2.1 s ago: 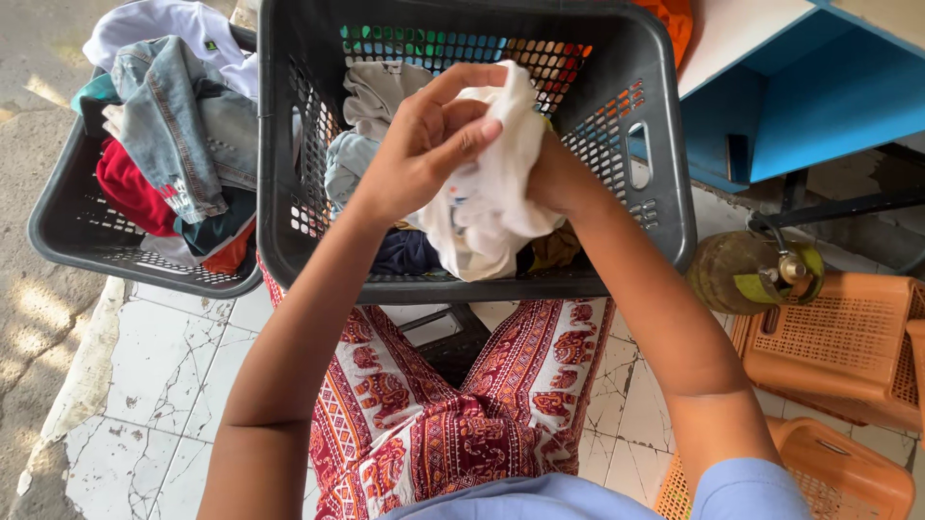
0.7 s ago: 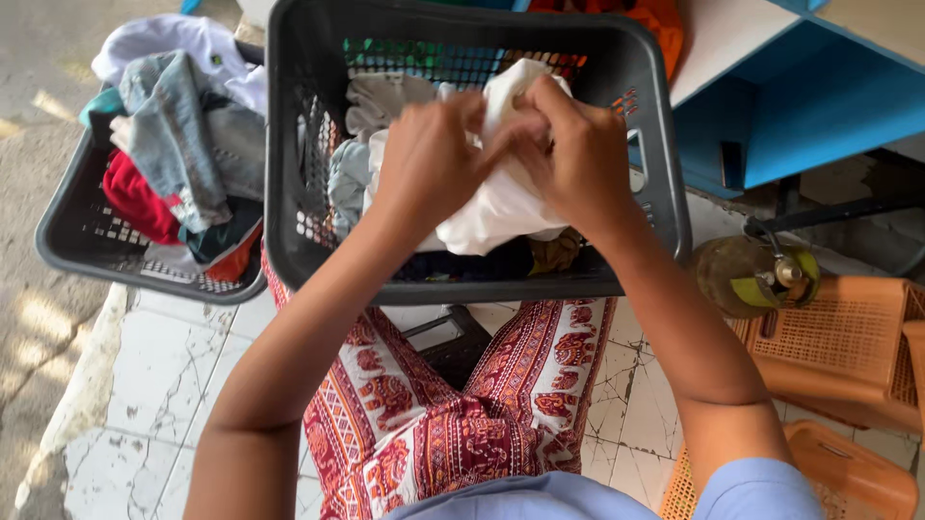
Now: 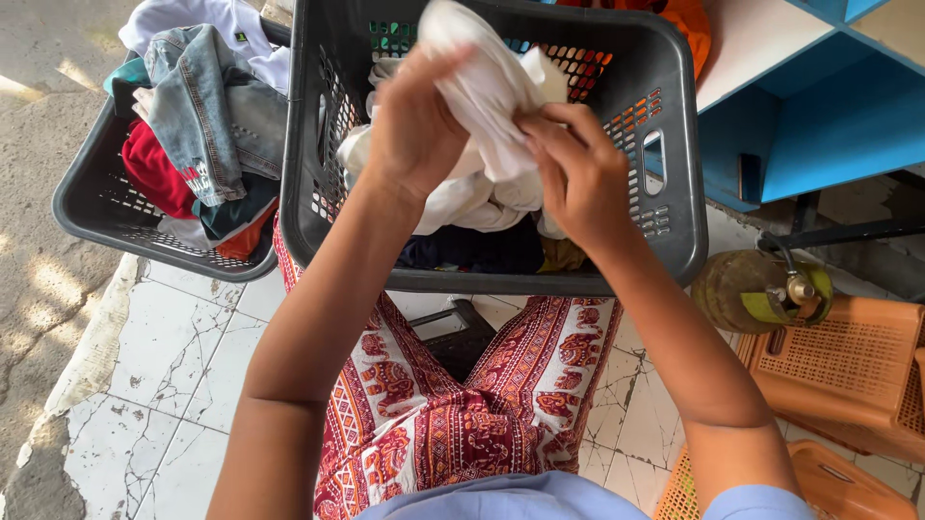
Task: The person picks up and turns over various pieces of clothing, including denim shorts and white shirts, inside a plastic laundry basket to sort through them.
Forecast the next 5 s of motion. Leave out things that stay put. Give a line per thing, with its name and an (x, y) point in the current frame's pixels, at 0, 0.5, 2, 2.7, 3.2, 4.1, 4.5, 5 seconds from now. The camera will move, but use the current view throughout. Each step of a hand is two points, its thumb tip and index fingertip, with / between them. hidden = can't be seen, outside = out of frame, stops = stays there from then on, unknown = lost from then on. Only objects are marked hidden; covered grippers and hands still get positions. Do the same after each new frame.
white printed T-shirt: (477, 130) (478, 157) (529, 180) (517, 183) (520, 166) (529, 157) (608, 133) (535, 161)
left hand: (456, 52)/(475, 34) (548, 190)/(517, 82) (533, 129)/(525, 108) (554, 160)/(531, 100) (495, 143)/(525, 131) (527, 210)/(513, 88) (456, 111)/(448, 86) (513, 139)/(493, 137)
right hand: (528, 137)/(523, 120) (534, 149)/(533, 132) (599, 113)/(623, 141) (597, 142)/(615, 120) (603, 101)/(619, 81) (598, 111)/(591, 115) (901, 96)/(865, 113) (664, 71)/(653, 88)

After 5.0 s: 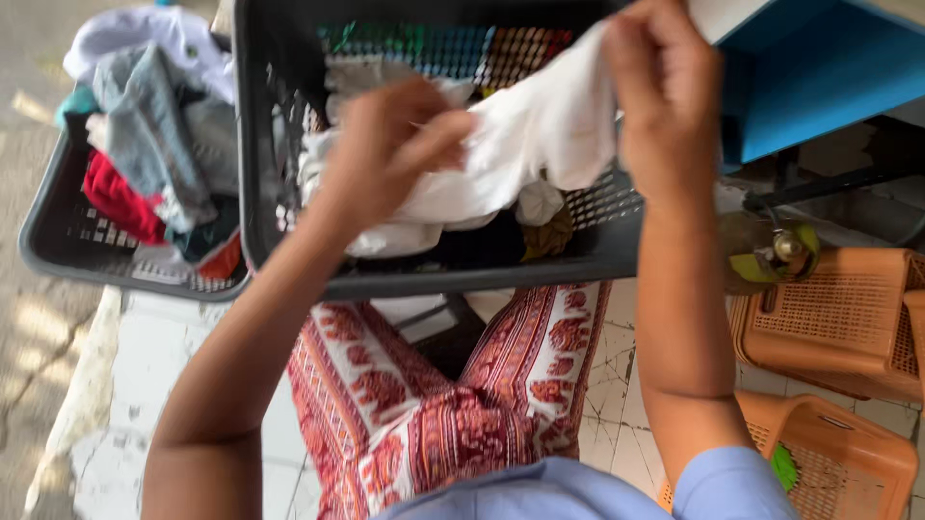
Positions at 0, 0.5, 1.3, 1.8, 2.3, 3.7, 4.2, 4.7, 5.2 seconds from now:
white printed T-shirt: (499, 152) (471, 145) (493, 126) (482, 114) (501, 117) (605, 102) (476, 160) (471, 147) (489, 148)
left hand: (473, 132)/(455, 131) (421, 65)/(461, 78) (531, 173)/(492, 30) (403, 97)/(384, 58) (479, 80)/(434, 37) (500, 80)/(489, 63) (406, 27)/(454, 14) unknown
right hand: (618, 45)/(611, 64) (541, 70)/(544, 72) (599, 86)/(653, 33) (704, 71)/(769, 8) (698, 3)/outside unknown

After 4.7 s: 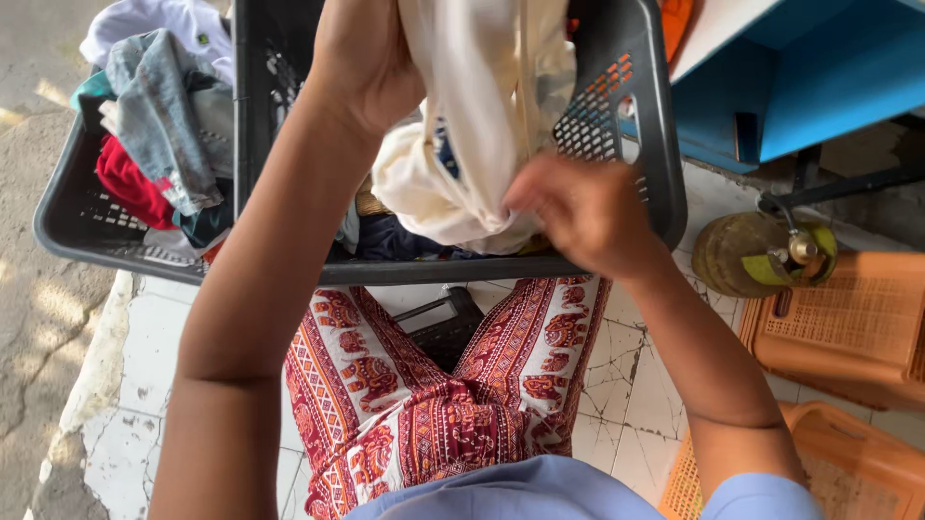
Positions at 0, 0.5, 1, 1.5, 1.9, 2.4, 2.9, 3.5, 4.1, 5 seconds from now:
white printed T-shirt: (470, 137) (489, 139) (456, 179) (565, 153) (480, 122) (435, 128) (447, 124) (471, 194) (498, 211) (484, 180)
right hand: (516, 176)/(528, 172) (599, 78)/(586, 52) (556, 103)/(520, 87) (712, 3)/(663, 2) (634, 30)/(639, 15) (462, 164)/(463, 146) (574, 54)/(567, 51) (584, 187)/(588, 180) (562, 186)/(567, 186) (486, 205)/(499, 199)

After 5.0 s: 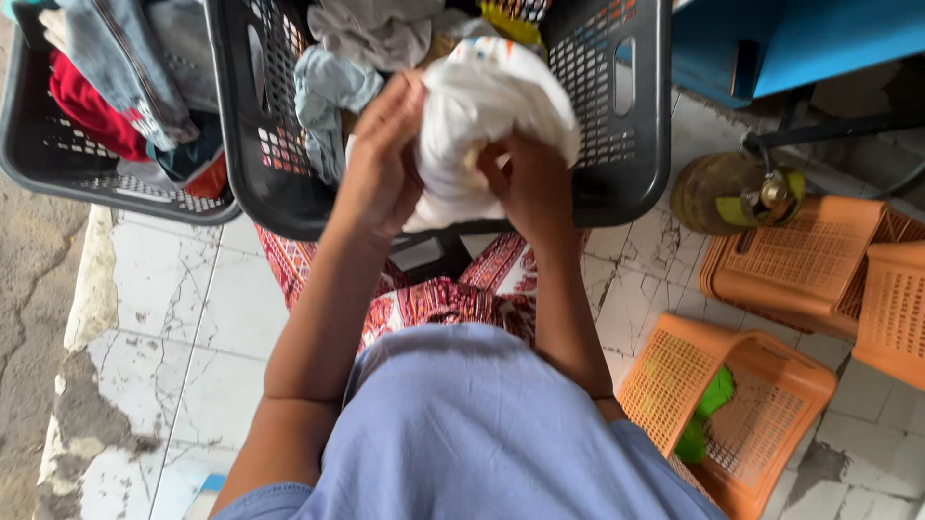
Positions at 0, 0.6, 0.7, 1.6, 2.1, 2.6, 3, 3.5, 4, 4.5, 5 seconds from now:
white printed T-shirt: (477, 130) (479, 140) (479, 125) (477, 162) (471, 172) (458, 129) (458, 155) (477, 159) (474, 161) (458, 153) (451, 164)
left hand: (405, 88)/(429, 89) (427, 114)/(420, 127) (439, 122)/(445, 140) (444, 114)/(419, 140) (453, 166)/(464, 155) (461, 168)/(449, 83) (402, 125)/(445, 100) (452, 142)/(414, 121) (425, 140)/(413, 141) (394, 109)/(397, 120) (428, 128)/(420, 131)
right hand: (478, 155)/(491, 149) (519, 179)/(515, 157) (504, 180)/(497, 155) (598, 172)/(595, 184) (567, 143)/(561, 157) (469, 173)/(487, 155) (515, 175)/(522, 176) (542, 145)/(530, 158) (553, 145)/(550, 144) (470, 171)/(482, 172) (462, 172)/(492, 144)

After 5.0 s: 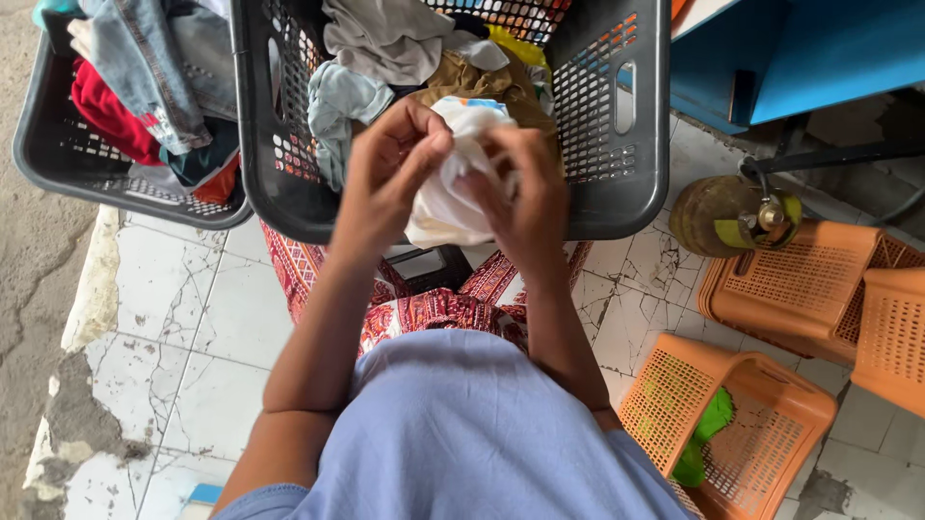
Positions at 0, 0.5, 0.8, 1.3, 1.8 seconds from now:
white printed T-shirt: (457, 170) (489, 170) (480, 169) (463, 162) (489, 158)
left hand: (437, 136)/(428, 138) (460, 176)/(428, 131) (444, 169)/(464, 154) (441, 145)/(465, 120) (482, 232)/(482, 120)
right hand: (467, 179)/(496, 154) (576, 151)/(565, 148) (574, 136)/(568, 148) (498, 174)/(505, 167) (530, 178)/(534, 155)

